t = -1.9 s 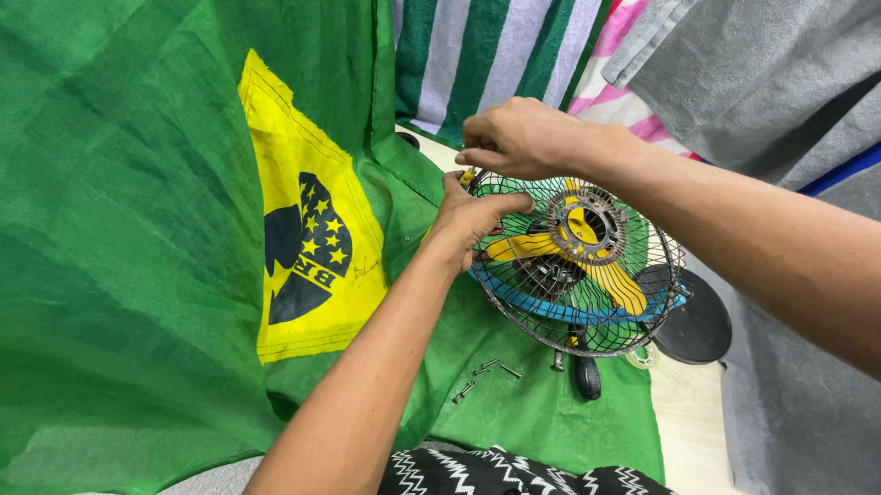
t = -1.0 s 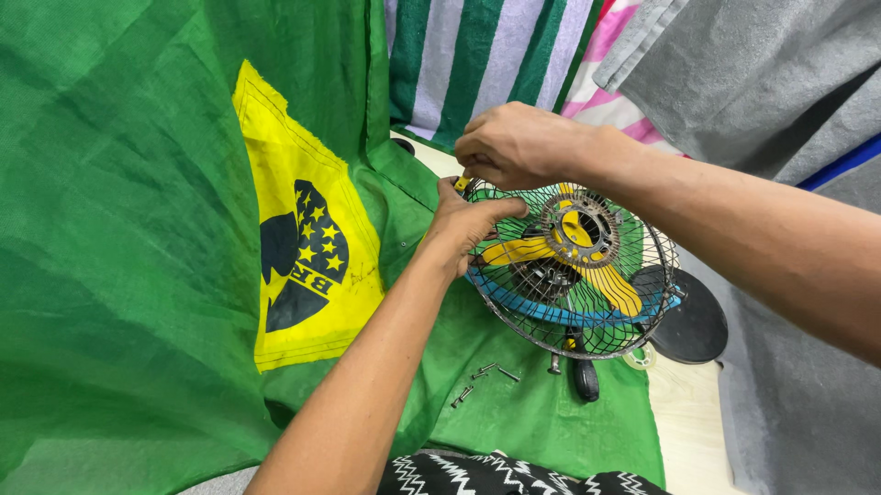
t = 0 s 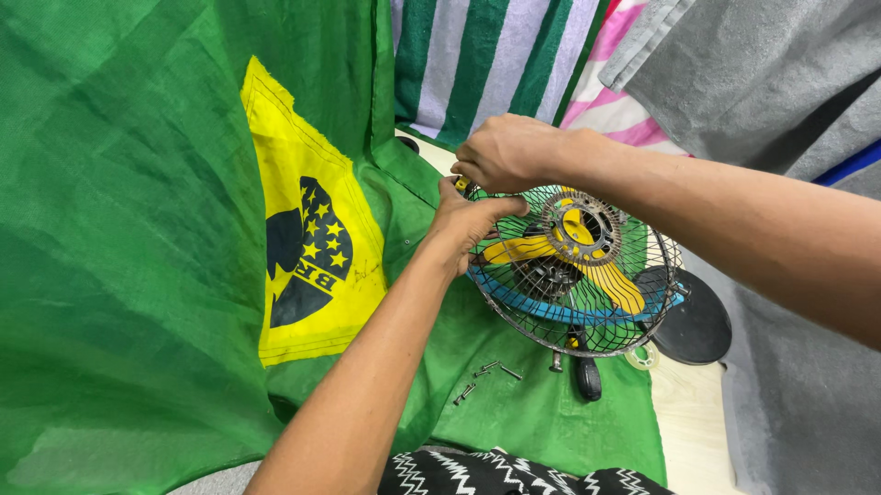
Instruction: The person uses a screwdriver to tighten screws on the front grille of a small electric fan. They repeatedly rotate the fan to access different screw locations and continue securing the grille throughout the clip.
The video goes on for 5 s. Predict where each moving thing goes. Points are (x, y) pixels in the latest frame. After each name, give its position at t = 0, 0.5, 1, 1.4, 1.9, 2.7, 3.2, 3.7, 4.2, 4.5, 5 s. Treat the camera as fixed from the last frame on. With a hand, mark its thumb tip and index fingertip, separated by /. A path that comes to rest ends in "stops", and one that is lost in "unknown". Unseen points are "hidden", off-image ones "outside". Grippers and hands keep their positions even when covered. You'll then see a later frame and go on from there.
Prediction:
black-handled screwdriver: (585, 364) (585, 364) (585, 364) (585, 364) (585, 364) (585, 364) (585, 364) (585, 364) (585, 364) (596, 383) (643, 356)
left hand: (525, 208)/(458, 180) (527, 209)/(467, 179) (524, 209)/(462, 176) (527, 212)/(465, 181) (527, 210)/(464, 180) (527, 209)/(466, 180) (521, 207)/(473, 184) (523, 210)/(480, 190) stops
right hand: (460, 171)/(472, 169) (472, 176)/(480, 168) (460, 172)/(484, 165) (471, 181)/(478, 168) (470, 178)/(482, 167) (467, 180)/(482, 170) (562, 108)/(569, 100) (690, 193)/(689, 188) (650, 321)/(646, 310) (580, 354)/(597, 316) (640, 339)/(638, 333)

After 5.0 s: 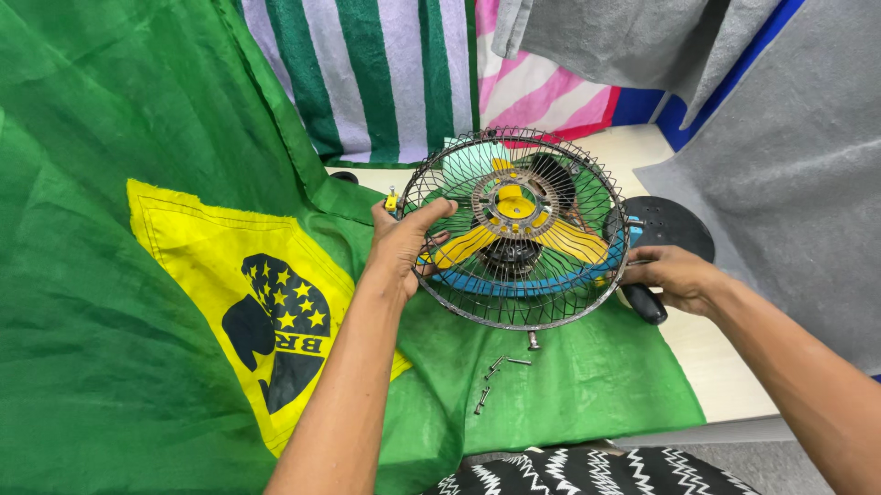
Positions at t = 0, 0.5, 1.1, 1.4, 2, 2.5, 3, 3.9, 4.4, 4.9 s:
black-handled screwdriver: (629, 289) (680, 108) (460, 126) (449, 126) (447, 117) (423, 102) (392, 90) (377, 72) (381, 77) (381, 79)
right hand: (618, 275)/(616, 269) (669, 114)/(661, 114) (484, 124)/(463, 105) (468, 121)/(449, 107) (468, 111)/(446, 103) (452, 81)/(430, 64) (380, 57)/(391, 39) (361, 31)/(363, 10) (347, 13)/(390, 3) (365, 24)/(373, 3)

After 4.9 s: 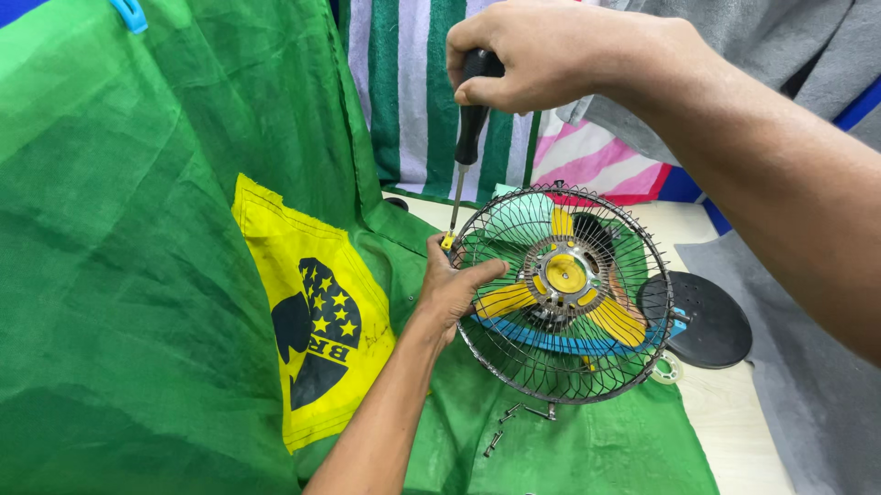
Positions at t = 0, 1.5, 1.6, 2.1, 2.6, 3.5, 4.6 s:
right hand: (463, 101)/(469, 81) (480, 105)/(475, 85) (467, 104)/(475, 92) (484, 124)/(504, 98) (487, 117)/(481, 92) (485, 114)/(490, 100) (470, 104)/(521, 84)

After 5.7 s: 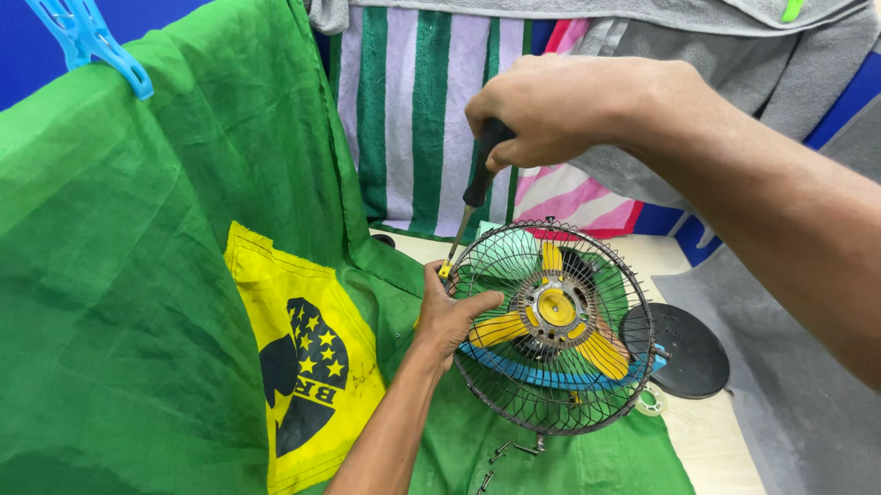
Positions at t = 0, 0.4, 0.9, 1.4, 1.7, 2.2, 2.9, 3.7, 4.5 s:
black-handled screwdriver: (475, 194) (488, 192) (494, 188) (496, 193) (486, 193) (492, 201) stops
right hand: (499, 168)/(496, 140) (487, 146)/(545, 148) (519, 159)/(513, 135) (494, 154)/(531, 140) (498, 167)/(513, 135) (513, 181)/(514, 147) (491, 157)/(538, 153) (505, 171)/(535, 150) (516, 179)/(547, 155)

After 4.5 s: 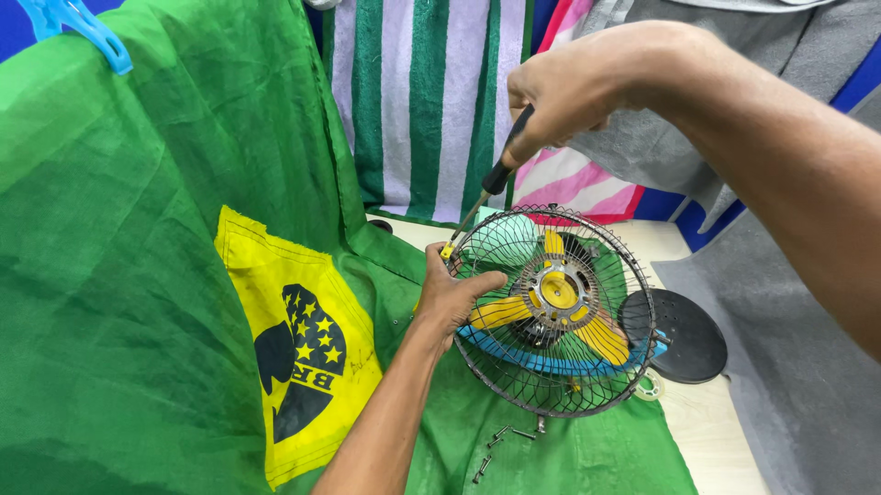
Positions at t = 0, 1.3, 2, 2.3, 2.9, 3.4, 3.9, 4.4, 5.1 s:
black-handled screwdriver: (496, 179) (500, 174) (504, 125) (533, 164) (655, 230) (640, 284) (627, 329) (614, 376) (614, 376)
small metal screw: (450, 245) (437, 244) (432, 250) (432, 251) (433, 253) (432, 254) (432, 256) (435, 255) hidden
left hand: (503, 279)/(462, 248) (490, 271)/(452, 254) (480, 274)/(443, 261) (479, 275)/(443, 263) (482, 276)/(445, 263) (479, 280)/(444, 266) (481, 281)/(446, 266) (484, 278)/(449, 265) (493, 277)/(451, 254)
right hand: (517, 159)/(548, 135) (517, 153)/(504, 124) (518, 115)/(524, 118) (545, 149)/(549, 160) (663, 246)/(657, 253) (614, 342)/(637, 331) (604, 372)/(621, 350) (605, 225)/(606, 221) (440, 249)/(452, 236)

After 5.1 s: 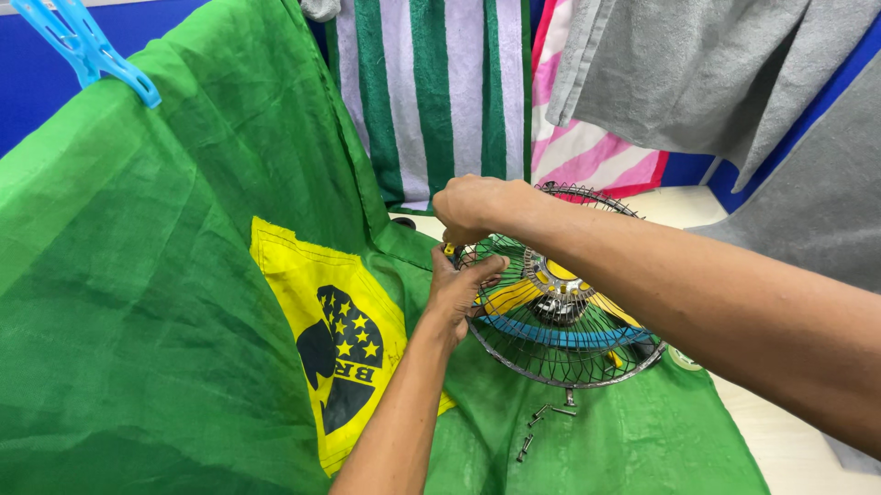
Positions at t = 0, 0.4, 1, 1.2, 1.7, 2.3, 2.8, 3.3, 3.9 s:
small wire-grille fan with yellow blades: (559, 286) (561, 286) (569, 284) (576, 287) (577, 284) (575, 280) stops
left hand: (505, 262)/(465, 245) (505, 259)/(463, 242) (506, 257)/(466, 237) (514, 256)/(471, 232) (517, 254)/(477, 222) (517, 250)/(475, 231) stops
right hand: (452, 241)/(463, 228) (460, 241)/(458, 232) (459, 233)/(475, 225) (475, 227)/(481, 218) (478, 225)/(472, 222) (468, 228)/(488, 217) (466, 225)/(469, 215) (460, 222)/(478, 223) (466, 231)/(471, 219)

